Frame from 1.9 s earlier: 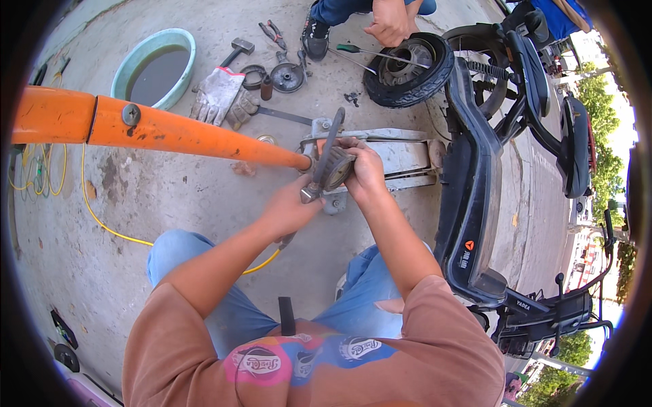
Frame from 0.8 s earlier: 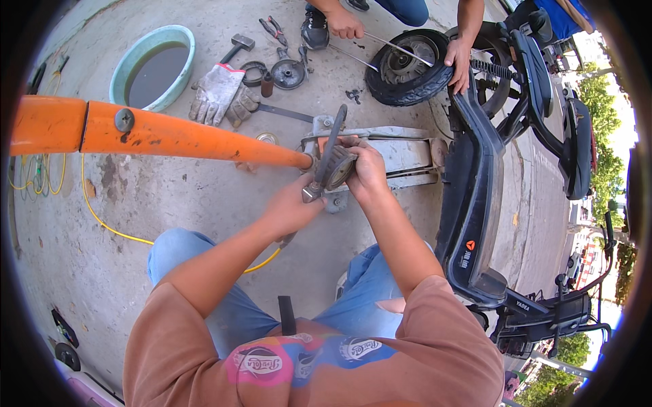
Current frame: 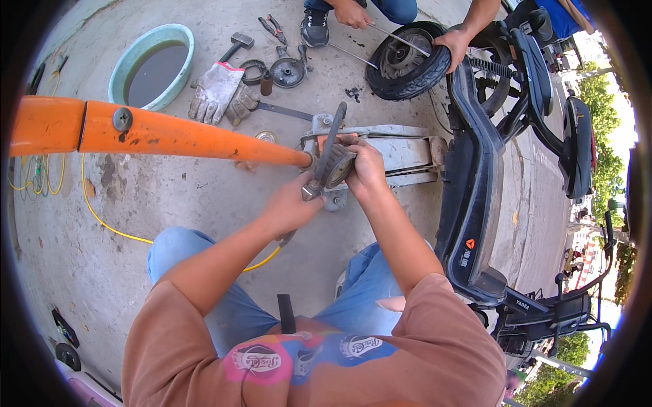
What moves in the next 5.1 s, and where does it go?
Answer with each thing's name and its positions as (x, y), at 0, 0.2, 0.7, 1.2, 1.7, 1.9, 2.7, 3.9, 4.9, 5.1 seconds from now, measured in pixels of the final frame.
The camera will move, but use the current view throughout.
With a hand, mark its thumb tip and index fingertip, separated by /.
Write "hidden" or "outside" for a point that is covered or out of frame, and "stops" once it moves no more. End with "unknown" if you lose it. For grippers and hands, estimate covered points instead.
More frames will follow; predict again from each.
right hand: (346, 149)/(339, 137) (346, 149)/(338, 137) (346, 149)/(339, 136) (346, 148)/(339, 136) (345, 147)/(338, 135) (345, 147)/(338, 136) (349, 142)/(341, 132) (363, 127)/(347, 133) stops

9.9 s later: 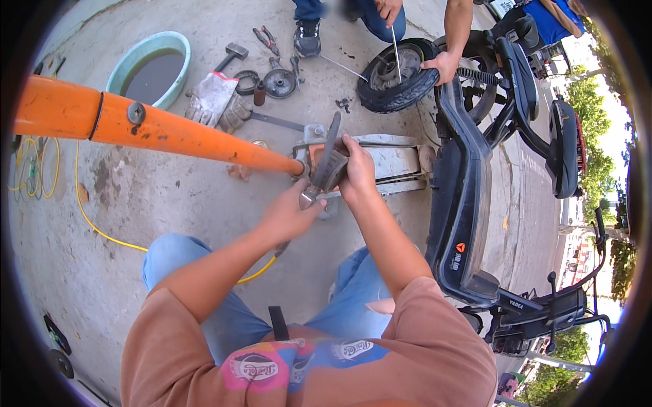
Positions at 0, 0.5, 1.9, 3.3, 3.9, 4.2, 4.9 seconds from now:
tire inflator with pressure gauge and black hose: (326, 168) (325, 168) (328, 171) (330, 171) (330, 179) (335, 189) (334, 199)
left hand: (323, 202)/(312, 182) (324, 202)/(311, 183) (325, 208)/(313, 192) (326, 209)/(316, 195) (312, 211)/(307, 188) (310, 217)/(312, 195) (307, 226)/(314, 214)
right hand: (347, 135)/(334, 141) (347, 135)/(334, 141) (349, 135)/(336, 140) (350, 135)/(337, 140) (361, 129)/(343, 137) (359, 129)/(344, 137) (364, 130)/(354, 135)

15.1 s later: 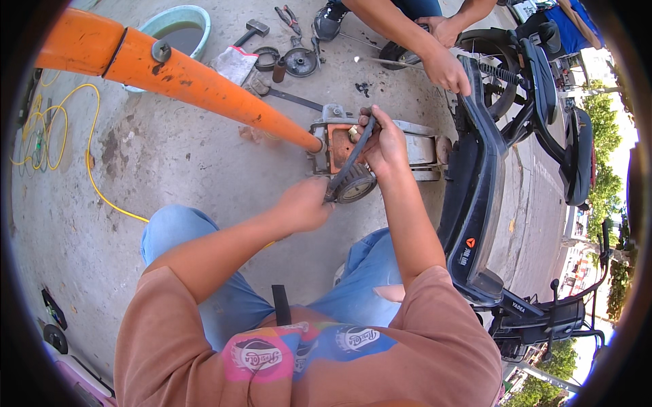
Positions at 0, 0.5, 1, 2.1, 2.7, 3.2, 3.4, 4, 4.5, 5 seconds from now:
tire inflator with pressure gauge and black hose: (348, 176) (348, 176) (350, 170) (360, 140) (368, 138) (370, 138) (367, 139) (359, 139) stops
left hand: (330, 206)/(323, 194) (330, 206)/(323, 193) (333, 199)/(326, 185) (336, 183)/(326, 169) (333, 188)/(323, 177) (334, 186)/(326, 175) (335, 186)/(327, 175) (331, 183)/(321, 171) (331, 179)/(321, 163) (337, 178)/(327, 172)
right hand: (375, 107)/(363, 111) (374, 106)/(363, 111) (387, 102)/(374, 105) (412, 98)/(397, 93) (427, 97)/(411, 88) (427, 98)/(412, 89) (423, 98)/(408, 90) (410, 99)/(393, 92) stops

